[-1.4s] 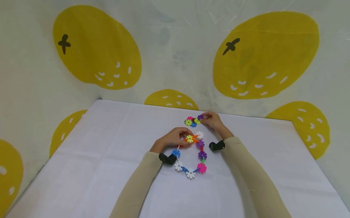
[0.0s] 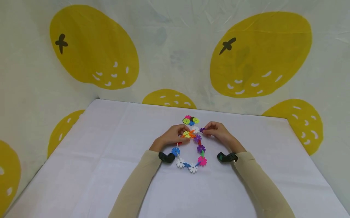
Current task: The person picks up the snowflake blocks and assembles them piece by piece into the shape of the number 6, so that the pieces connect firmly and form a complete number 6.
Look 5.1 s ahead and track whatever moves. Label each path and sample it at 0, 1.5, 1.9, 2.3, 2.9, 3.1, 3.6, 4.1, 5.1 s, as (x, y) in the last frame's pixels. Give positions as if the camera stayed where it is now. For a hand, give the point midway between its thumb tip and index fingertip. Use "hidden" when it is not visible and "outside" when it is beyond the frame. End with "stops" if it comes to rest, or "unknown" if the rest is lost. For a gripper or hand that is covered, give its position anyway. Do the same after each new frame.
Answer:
multicolored snowflake block chain: (190, 151) (189, 152) (190, 152) (197, 153) (196, 156) stops
purple snowflake block: (202, 130) (201, 130) (200, 130) (199, 129) (195, 133) stops
yellow snowflake block: (196, 121) (196, 121) (196, 121) (196, 121) (196, 121) (196, 121) (196, 121) (197, 121) (200, 129)
right hand: (207, 131) (205, 132) (205, 131) (204, 130) (200, 133) (200, 132) (201, 120) (200, 121) (205, 126)

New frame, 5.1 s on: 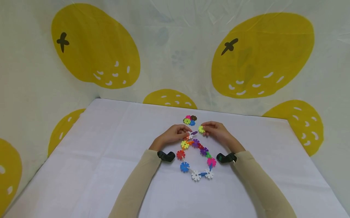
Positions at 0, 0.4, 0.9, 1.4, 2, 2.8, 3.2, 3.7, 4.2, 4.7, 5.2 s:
purple snowflake block: (194, 133) (194, 133) (193, 134) (192, 134) (192, 134) (192, 134) (192, 134) (187, 139) stops
yellow snowflake block: (201, 129) (200, 131) (199, 133) (198, 133) (197, 133) (196, 131) (197, 133) (192, 136) stops
right hand: (206, 127) (205, 129) (203, 130) (203, 131) (202, 131) (201, 129) (201, 131) (197, 134) (195, 126) (192, 121) (193, 120)

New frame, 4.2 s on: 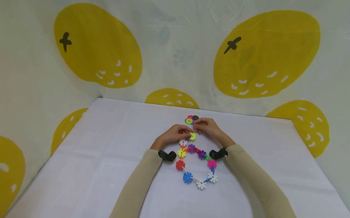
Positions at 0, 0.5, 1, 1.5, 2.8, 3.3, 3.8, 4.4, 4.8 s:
yellow snowflake block: (189, 121) (188, 120) (190, 121) (192, 121) (198, 135) (196, 135) stops
right hand: (197, 125) (193, 120) (195, 120) (197, 121) (203, 136) (201, 137) (200, 137) (200, 136) (201, 129)

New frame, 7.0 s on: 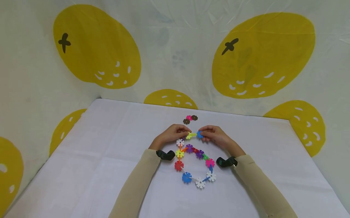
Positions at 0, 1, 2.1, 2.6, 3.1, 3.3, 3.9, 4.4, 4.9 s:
yellow snowflake block: (189, 136) (189, 136) (181, 140) stops
yellow snowflake block: (194, 134) (192, 135) (185, 138) stops
blue snowflake block: (200, 134) (197, 135) (191, 137) stops
brown snowflake block: (186, 121) (186, 121) (186, 121) (186, 121) (186, 121) (187, 121) (190, 126) (194, 130) (195, 136)
right hand: (204, 133) (201, 133) (195, 133) (193, 124) (191, 121) (191, 122) (196, 126) (200, 131) (203, 137)

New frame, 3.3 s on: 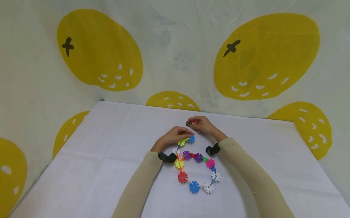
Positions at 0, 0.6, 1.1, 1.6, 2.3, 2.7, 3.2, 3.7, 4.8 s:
brown snowflake block: (189, 124) (192, 128) (196, 132) (197, 138) (196, 139) stops
right hand: (193, 124) (198, 128) (202, 133) (205, 139) (202, 141) (200, 141) (200, 139) (200, 126) (203, 119)

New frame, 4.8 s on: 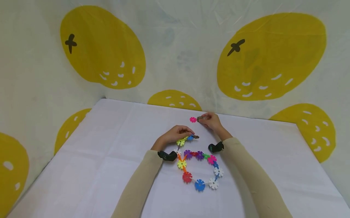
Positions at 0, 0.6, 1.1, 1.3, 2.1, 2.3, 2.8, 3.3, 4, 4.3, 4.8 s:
brown snowflake block: (200, 119) (202, 126) (204, 134) (204, 136) (201, 137) (200, 137) (200, 137) (201, 135) (199, 136) stops
right hand: (205, 118) (206, 124) (208, 131) (208, 133) (206, 135) (206, 136) (205, 136) (205, 132) (203, 135) (202, 135) (205, 129)

